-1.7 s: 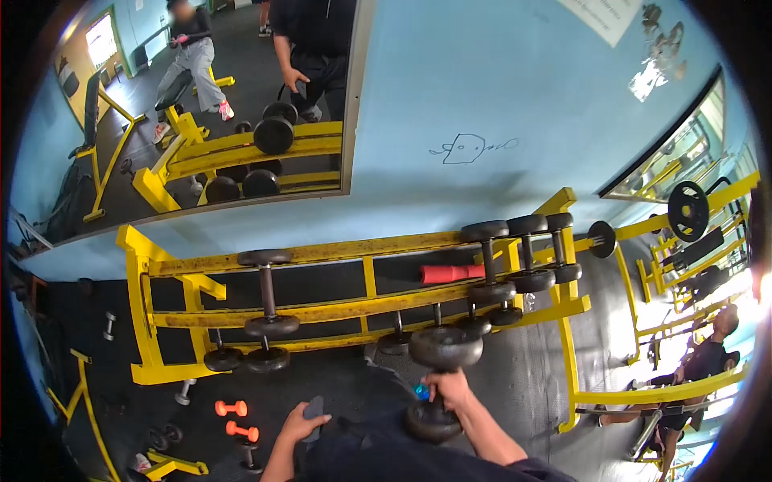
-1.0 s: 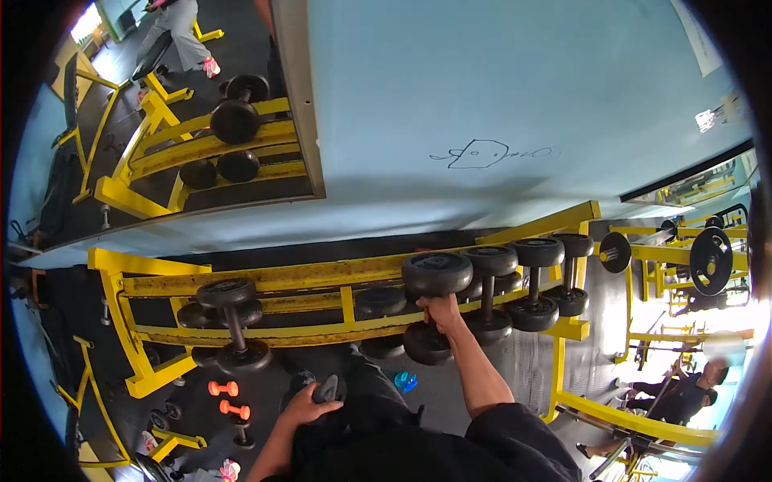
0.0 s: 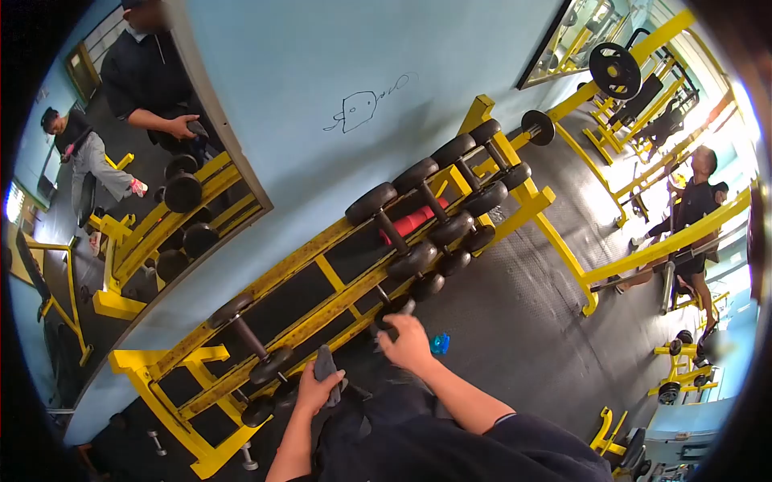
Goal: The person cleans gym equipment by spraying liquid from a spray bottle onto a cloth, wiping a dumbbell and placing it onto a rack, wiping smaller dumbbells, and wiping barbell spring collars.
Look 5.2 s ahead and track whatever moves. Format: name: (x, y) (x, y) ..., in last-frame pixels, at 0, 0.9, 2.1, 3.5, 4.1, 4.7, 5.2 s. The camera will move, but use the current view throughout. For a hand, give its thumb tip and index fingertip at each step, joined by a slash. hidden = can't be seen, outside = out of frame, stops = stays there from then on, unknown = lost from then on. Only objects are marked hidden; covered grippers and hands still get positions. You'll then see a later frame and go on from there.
medium black dumbbell: (250, 339) (250, 339) (250, 339) (342, 276) (347, 267) stops
gray and blue cloth: (328, 371) (357, 403) (375, 387) (395, 317) (410, 376) (401, 434) (446, 430)
left hand: (344, 375)/(329, 366) (356, 417)/(349, 401) (306, 359)/(288, 338) (348, 246)/(339, 216) (340, 346)/(311, 322) (396, 428)/(390, 421) (446, 420)/(442, 426)
right hand: (384, 334)/(390, 318) (355, 425)/(352, 406) (376, 402)/(377, 390) (380, 290)/(386, 302) (396, 367)/(404, 358) (440, 394)/(440, 388) (468, 370)/(469, 372)

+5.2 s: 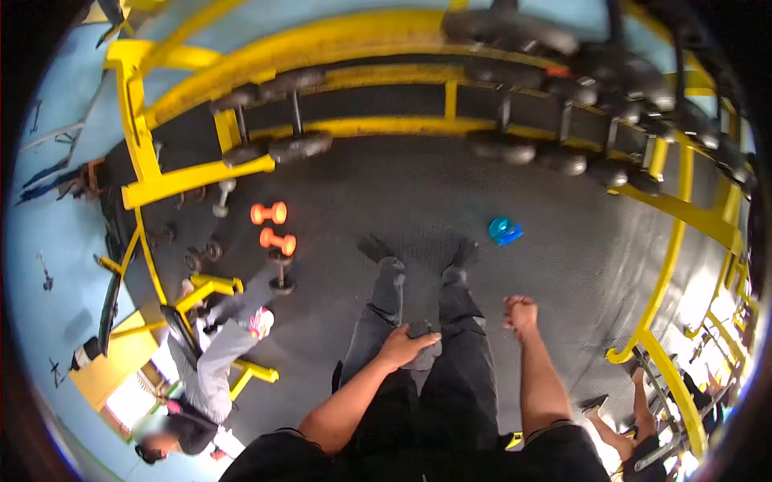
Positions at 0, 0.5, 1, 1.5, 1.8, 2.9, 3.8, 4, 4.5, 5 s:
black plate dumbbell: (281, 271) (281, 271) (281, 271) (279, 268) (296, 277) (386, 234) stops
gray and blue cloth: (421, 345) (428, 330) (343, 269) (295, 268) (301, 293) (367, 261) hidden hidden (392, 315) (382, 301)
blue spray bottle: (503, 230) (503, 230) (412, 228) (376, 221) (407, 216) (427, 212) (385, 300) (383, 308) (408, 287) (401, 288)
left hand: (433, 337)/(422, 334) (438, 329)/(428, 333) (331, 275)/(326, 266) (281, 256)/(280, 271) (296, 282)/(294, 282) (375, 251)/(374, 251) (397, 296)/(412, 304) (403, 307)/(417, 313) (396, 302)/(398, 306) (387, 295)/(382, 294)
right hand: (512, 299)/(510, 302) (512, 224)/(523, 226) (414, 230)/(417, 222) (376, 226)/(375, 218) (406, 221)/(408, 212) (426, 223)/(430, 210) (379, 299)/(385, 292) (372, 304)/(380, 292) (393, 268)/(401, 260) (387, 276)/(395, 263)

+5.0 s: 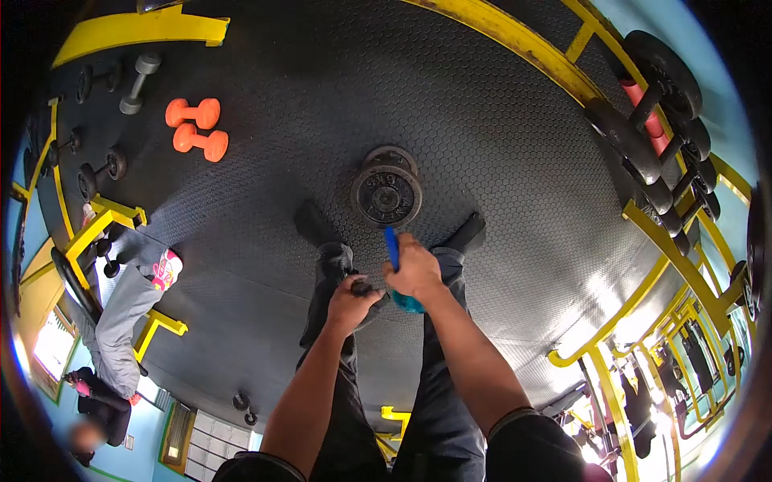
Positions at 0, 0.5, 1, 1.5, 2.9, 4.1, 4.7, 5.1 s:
black plate dumbbell: (387, 187) (387, 187) (387, 187) (387, 187) (390, 185) (396, 186) (413, 187) (413, 183)
gray and blue cloth: (367, 296) (419, 267) (444, 259) (370, 189) (437, 248) (434, 240) (440, 220) (399, 180)
blue spray bottle: (404, 283) (495, 182) (497, 191) stops
left hand: (379, 291)/(364, 282) (427, 279)/(413, 265) (434, 258)/(427, 254) (359, 278)/(358, 268) (373, 169)/(367, 160) (369, 185)/(375, 192) (405, 183)/(376, 174) (347, 198)/(366, 187)
right hand: (391, 264)/(406, 242) (490, 190)/(510, 183) (454, 266)/(457, 255) (364, 233)/(380, 208) (432, 257)/(431, 244) (422, 235)/(423, 232) (436, 223)/(437, 210) (376, 210)/(366, 203)

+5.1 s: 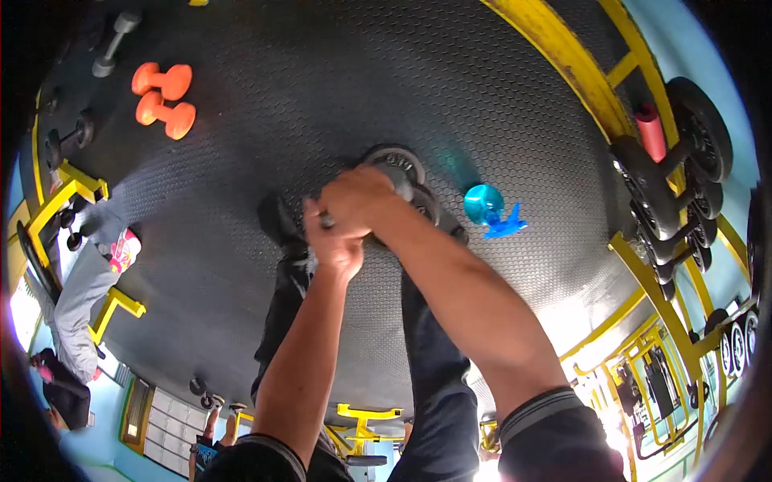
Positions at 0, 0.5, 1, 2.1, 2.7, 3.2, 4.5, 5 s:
black plate dumbbell: (398, 190) (404, 191) (374, 214) (356, 216) (365, 219) (365, 220) (382, 212) (362, 202)
gray and blue cloth: (384, 188) (483, 288) (370, 226) (381, 181) (397, 178) (400, 220) (370, 200) (397, 204)
left hand: (318, 202)/(342, 190) (426, 171)/(353, 194) (368, 232)/(324, 227) (341, 222)/(308, 211) (358, 239)/(321, 207) (353, 244)/(345, 197) (341, 195)/(358, 198) (341, 189)/(340, 195)
right hand: (351, 223)/(340, 210) (500, 279)/(489, 265) (374, 214)/(365, 216) (380, 218)/(376, 196) (399, 225)/(394, 201) (411, 234)/(407, 220) (369, 252)/(378, 209) (356, 247)/(388, 204)

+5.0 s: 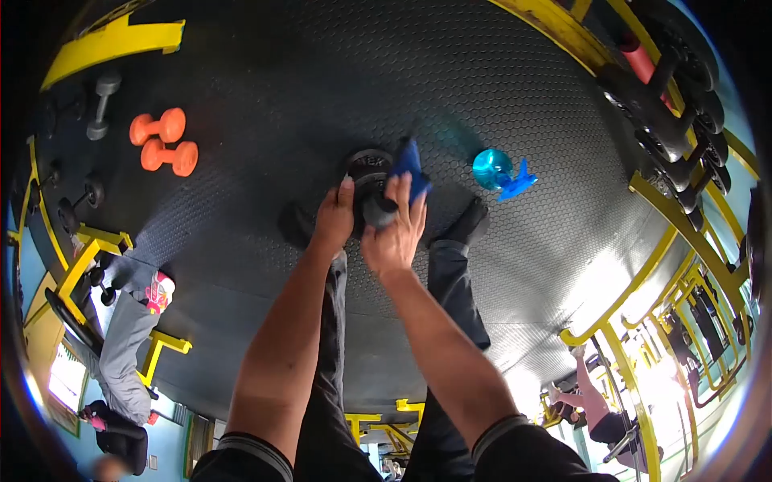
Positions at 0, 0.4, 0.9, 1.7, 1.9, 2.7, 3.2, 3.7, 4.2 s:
black plate dumbbell: (369, 190) (365, 199) (370, 198) (375, 236) (393, 329) hidden hidden hidden hidden
gray and blue cloth: (401, 183) (394, 220) (341, 209) (467, 307) (492, 336) hidden hidden hidden hidden
left hand: (345, 181)/(348, 189) (313, 186)/(344, 185) (282, 207)/(311, 198) (407, 273)/(383, 250) (412, 381)/(381, 345) unknown
right hand: (372, 233)/(391, 186) (392, 262)/(387, 218) (329, 254)/(325, 233) (474, 284)/(469, 287) (492, 314)/(476, 302) unknown

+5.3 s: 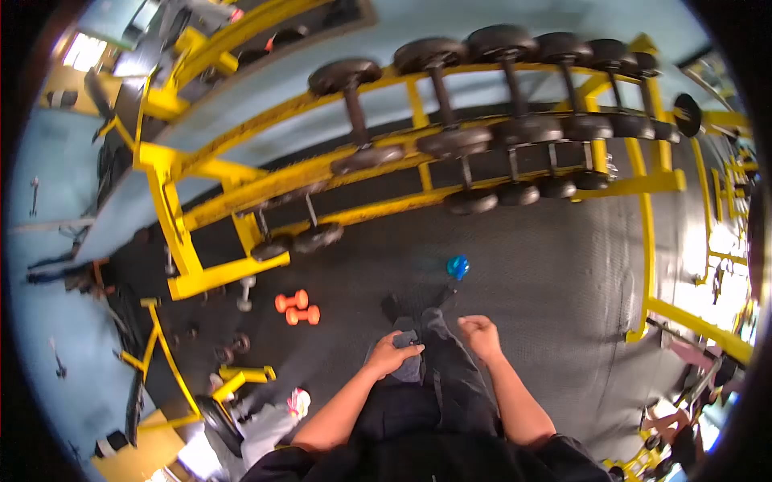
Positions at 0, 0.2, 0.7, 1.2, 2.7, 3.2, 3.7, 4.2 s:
gray and blue cloth: (408, 357) (393, 366) (384, 314) (321, 316) (361, 292) (313, 306) (335, 307) (376, 298)
blue spray bottle: (457, 266) (457, 266) (457, 266) (392, 262) (402, 269) (402, 269) (402, 269) (419, 260)
small orange dumbbell: (303, 316) (303, 316) (303, 316) (300, 318) (372, 275) (386, 278) stops
small orange dumbbell: (291, 301) (291, 301) (291, 301) (291, 301) (291, 301) (292, 301) (322, 298) (338, 298)
left hand: (422, 348)/(413, 340) (404, 354)/(399, 357) (385, 312)/(378, 307) (321, 314)/(310, 311) (368, 284)/(370, 278) (309, 299)/(293, 296) (334, 298)/(324, 293) (378, 305)/(374, 288)
right hand: (461, 322)/(461, 322) (454, 324)/(457, 325) (453, 273)/(469, 265) (396, 265)/(393, 258) (379, 285)/(362, 270) (378, 278)/(371, 268) (387, 281)/(390, 271) (420, 267)/(419, 247)

